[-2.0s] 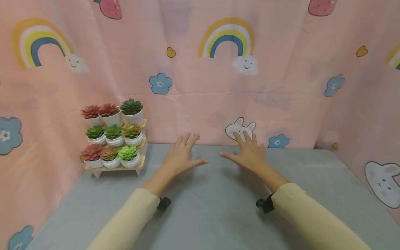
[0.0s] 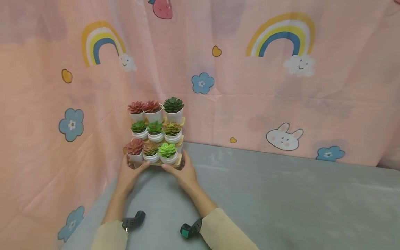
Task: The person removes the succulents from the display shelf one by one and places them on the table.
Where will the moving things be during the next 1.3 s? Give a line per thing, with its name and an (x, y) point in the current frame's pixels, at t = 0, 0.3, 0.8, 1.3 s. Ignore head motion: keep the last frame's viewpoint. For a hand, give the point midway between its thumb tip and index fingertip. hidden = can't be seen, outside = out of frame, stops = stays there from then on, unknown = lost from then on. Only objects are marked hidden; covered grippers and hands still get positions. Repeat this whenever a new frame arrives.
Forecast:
left hand: (145, 154) (144, 154) (152, 153) (155, 154)

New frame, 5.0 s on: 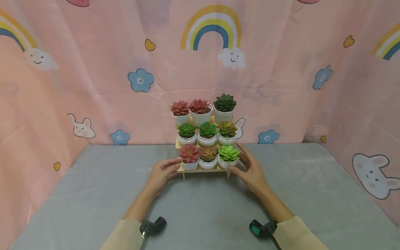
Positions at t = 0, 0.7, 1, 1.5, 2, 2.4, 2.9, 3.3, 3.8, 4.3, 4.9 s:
light green succulent in round white pot: (228, 157) (233, 157) (242, 154) (257, 139) (254, 141) (251, 147) stops
right hand: (237, 154) (239, 154) (249, 152) (263, 137) (259, 140) (256, 146) (255, 147) (258, 147) (259, 137) (251, 132) (231, 145)

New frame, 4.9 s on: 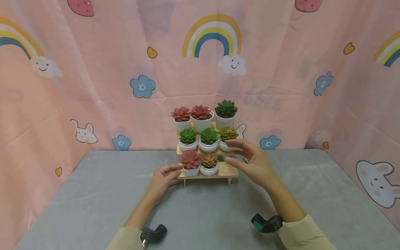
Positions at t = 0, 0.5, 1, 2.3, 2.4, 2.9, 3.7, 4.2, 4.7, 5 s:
brown succulent in round white pot: (209, 164) (209, 164) (209, 164) (211, 164) (212, 163) (240, 144) (273, 140) (274, 148) (271, 152) (271, 153)
right hand: (232, 150) (218, 161) (216, 163) (215, 162) (217, 161) (246, 144) (277, 138) (278, 145) (275, 150) (275, 151)

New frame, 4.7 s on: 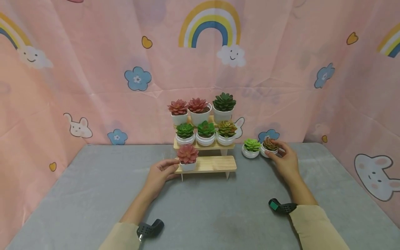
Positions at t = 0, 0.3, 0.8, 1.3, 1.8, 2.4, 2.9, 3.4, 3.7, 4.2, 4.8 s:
right hand: (273, 145) (273, 145) (272, 146) (271, 146) (274, 140) (259, 129) (211, 139) (196, 146) (193, 150) (190, 155) (188, 160)

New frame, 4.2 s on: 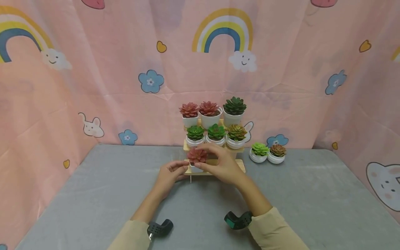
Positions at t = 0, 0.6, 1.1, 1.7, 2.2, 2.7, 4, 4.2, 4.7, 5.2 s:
pink succulent in square white pot: (197, 160) (196, 161) (196, 161) (196, 162) (197, 162) (197, 162) (199, 160) (200, 160) (202, 158) (214, 149)
right hand: (200, 157) (198, 162) (198, 162) (198, 162) (199, 162) (200, 162) (203, 159) (203, 159) (206, 156) (218, 147)

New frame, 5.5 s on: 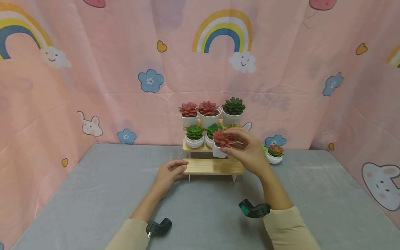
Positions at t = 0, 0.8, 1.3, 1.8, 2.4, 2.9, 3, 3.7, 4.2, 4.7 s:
pink succulent in square white pot: (223, 143) (248, 132) (273, 137) (303, 135) (299, 152) (295, 154) (295, 154) (292, 151) stops
right hand: (228, 141) (254, 131) (279, 135) (309, 131) (305, 148) (303, 150) (304, 150) (305, 150) (298, 148) (299, 152)

